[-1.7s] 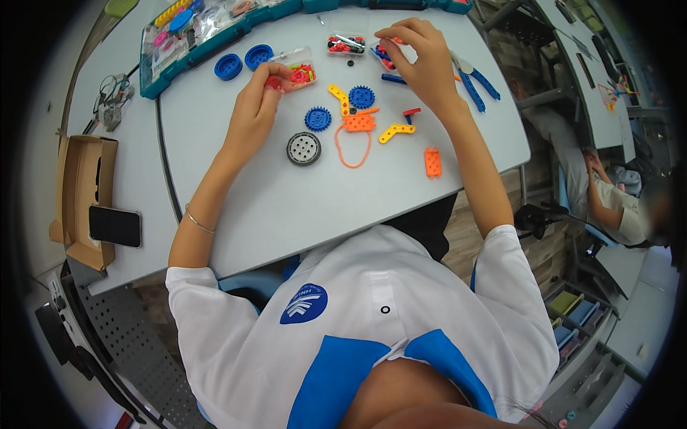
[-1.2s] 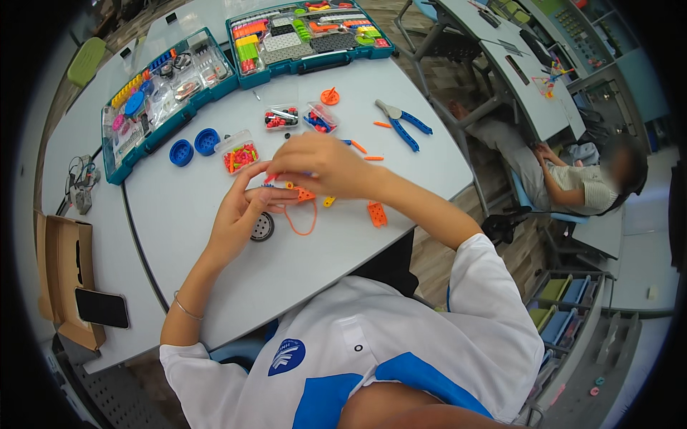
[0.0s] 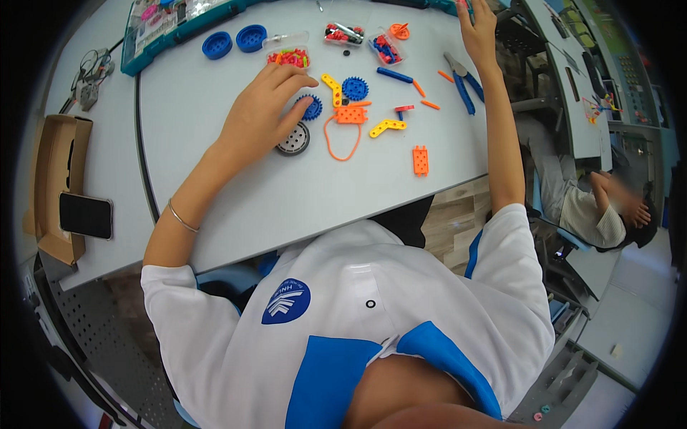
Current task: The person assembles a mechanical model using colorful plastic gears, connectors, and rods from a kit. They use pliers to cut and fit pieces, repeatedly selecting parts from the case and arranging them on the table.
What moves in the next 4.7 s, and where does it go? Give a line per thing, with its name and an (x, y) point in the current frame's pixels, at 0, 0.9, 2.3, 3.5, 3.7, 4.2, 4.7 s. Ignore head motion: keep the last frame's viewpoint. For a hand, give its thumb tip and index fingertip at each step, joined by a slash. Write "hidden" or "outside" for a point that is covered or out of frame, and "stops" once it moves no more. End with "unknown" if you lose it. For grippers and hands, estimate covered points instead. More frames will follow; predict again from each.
blue-handled grey pliers: (460, 76) (460, 76) (376, 116) (419, 117) (410, 113) (356, 115) (357, 122)
yellow angled beam: (334, 89) (331, 84) (313, 84) (255, 53) (260, 50) (274, 81) (264, 60)
small pink pin: hidden hidden hidden (380, 92) (368, 91) (300, 96) hidden
left hand: (305, 100)/(312, 82) (315, 95)/(325, 86) (313, 90)/(317, 80) (271, 74)/(282, 68) (269, 60)/(279, 59) (295, 90)/(295, 97) (273, 59)/(268, 52)
right hand: (459, 8)/outside (338, 107)/(335, 97) (386, 141)/(395, 97) (421, 142)/(417, 121) (422, 134)/(418, 112) (361, 140)/(368, 101) (360, 155)/(376, 106)

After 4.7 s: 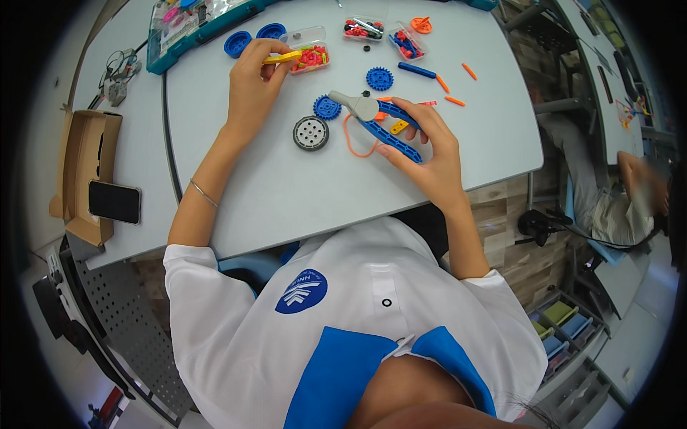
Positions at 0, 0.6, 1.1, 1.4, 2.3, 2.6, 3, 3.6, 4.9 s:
blue-handled grey pliers: (377, 118) (364, 117) (368, 120) (367, 121) (392, 114) (383, 107) (377, 110) (501, 101) hidden
yellow angled beam: (283, 58) (298, 70) (308, 75) (308, 75) (222, 35) (274, 76) (273, 80) (307, 76) outside
small pink pin: hidden hidden hidden (312, 95) (341, 84) (327, 82) (312, 74) hidden hidden
left hand: (293, 56)/(288, 50) (288, 58)/(322, 74) (294, 65)/(325, 76) (293, 67)/(326, 77) (217, 40)/(242, 31) (292, 68)/(301, 72) (305, 73)/(309, 69) (304, 75)/(309, 61) (306, 98)/(314, 91)
right hand: (379, 151)/(395, 101) (367, 154)/(386, 97) (370, 160)/(389, 100) (368, 162)/(387, 101) (394, 143)/(408, 108) (387, 135)/(402, 97) (377, 142)/(399, 95) (491, 114)/(521, 104) outside

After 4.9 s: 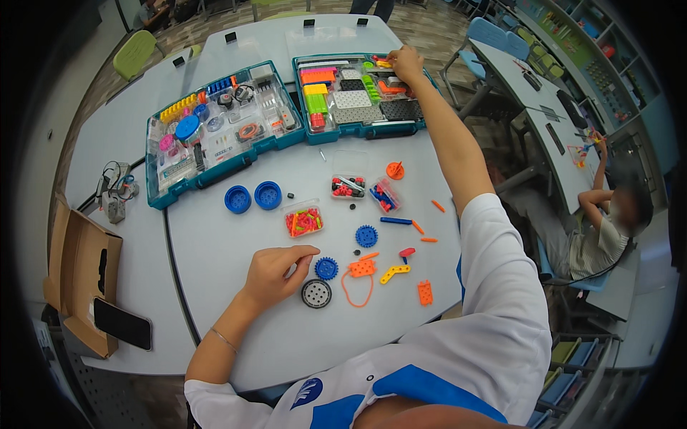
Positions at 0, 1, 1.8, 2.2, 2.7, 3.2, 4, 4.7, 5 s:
dark blue straight beam: (396, 221) (396, 221) (345, 267) (366, 253) (382, 196) (339, 134) (339, 99) (325, 100) (322, 101)
open teal parts case: (297, 109) (297, 109) (297, 109) (297, 109) (297, 109) (301, 114) (304, 132) stops
left hand: (306, 257)/(312, 252) (315, 257)/(321, 252) (327, 273)/(333, 260) (242, 203)/(237, 179) (212, 186)/(188, 168) (220, 196)/(198, 184) (212, 200)/(201, 199) stops
right hand: (389, 60)/(385, 59) (413, 219)/(414, 210) (359, 270)/(354, 261) (374, 260)/(373, 250) (389, 202)/(391, 191) (350, 136)/(348, 129) (348, 98)/(346, 92) (335, 99)/(334, 96) (335, 97)/(333, 95)

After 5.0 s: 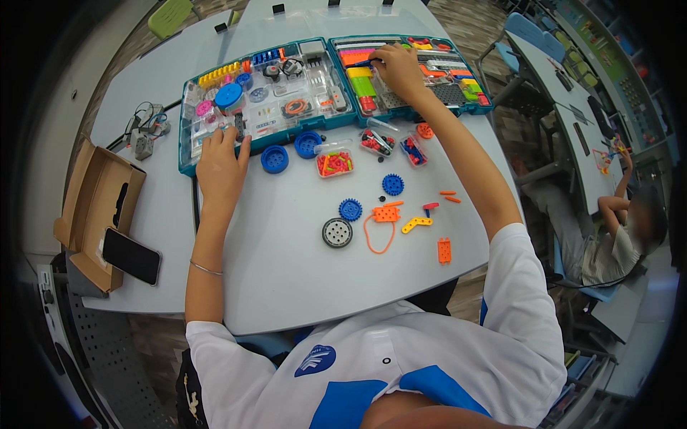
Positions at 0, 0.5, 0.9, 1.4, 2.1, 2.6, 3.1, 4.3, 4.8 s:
dark blue straight beam: (362, 63) (358, 64) (369, 54) (361, 64) (450, 27) (463, 23) (472, 30) (469, 22) (472, 22)
orange straight beam: (354, 59) (354, 59) (354, 59) (354, 59) (377, 57) hidden hidden hidden hidden
left hand: (246, 138)/(235, 136) (242, 138)/(232, 138) (243, 138)/(234, 136) (243, 138)/(234, 136) (359, 62)/(353, 56) (358, 64)/(351, 56) (356, 62)/(351, 56) (361, 66)/(358, 57) (362, 67)/(358, 59)
right hand: (374, 61)/(372, 60) (372, 61)/(369, 58) (372, 61)/(362, 56) (372, 62)/(371, 59) (471, 43)/(463, 36) (487, 42)/(480, 37) (492, 40)/(486, 35) stops

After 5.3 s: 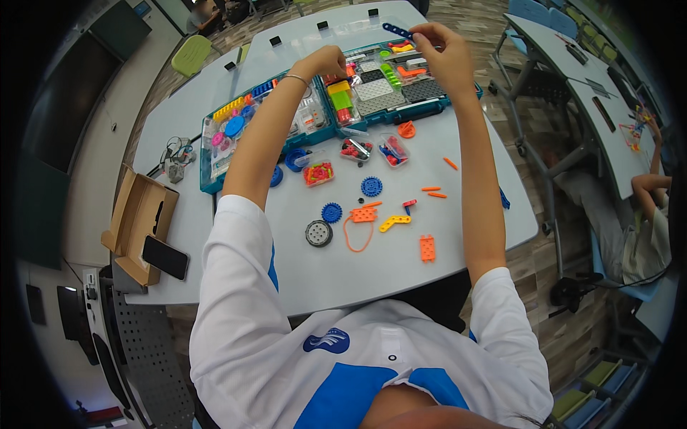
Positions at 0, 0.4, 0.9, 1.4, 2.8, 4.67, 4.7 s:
dark blue straight beam: (398, 31) (366, 76) hidden hidden hidden hidden hidden
left hand: (345, 76)/(341, 72) (340, 76)/(334, 73) (339, 77)/(334, 75) (332, 75)/(331, 71) (331, 75)/(327, 73) (356, 154)/(361, 123) (365, 177)/(372, 147)
right hand: (415, 36)/(411, 33) (377, 71)/(378, 70) (364, 74)/(361, 71) (354, 80)/(349, 78) (352, 59)/(356, 59) (412, 204)/(411, 197) (412, 204)/(411, 198)

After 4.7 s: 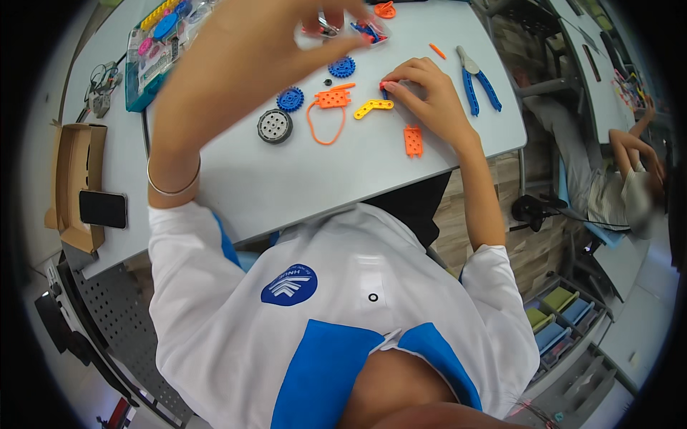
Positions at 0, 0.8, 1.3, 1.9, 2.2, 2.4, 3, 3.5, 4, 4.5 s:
small red connector block: (385, 84) (301, 73) (314, 90) (324, 111) (279, 54) (294, 65) (301, 80) (302, 85) (293, 84) outside
small blue pin: (385, 93) (314, 77) (298, 105) (339, 69) (360, 53) (364, 21) (391, 19) hidden hidden hidden
clear box of blue and red pins: (370, 31) (370, 31) (370, 31) (370, 31) (370, 31) (370, 31) (398, 24) (392, 24) (382, 18) (382, 18)
left hand: (348, 36)/(357, 3) (286, 64)/(316, 65) (304, 97)/(303, 95) (311, 112)/(302, 109) (276, 63)/(274, 62) (294, 74)/(284, 53) (301, 89)/(290, 66) (301, 93)/(294, 70) (293, 94)/(286, 57) (298, 97)/(287, 53)
right hand: (388, 86)/(386, 79) (374, 89)/(383, 66) (311, 97)/(318, 89) (310, 131)/(317, 124) (352, 59)/(358, 54) (361, 24)/(365, 17) (386, 22)/(392, 15) (404, 21)/(395, 8) (329, 59)/(322, 43) outside

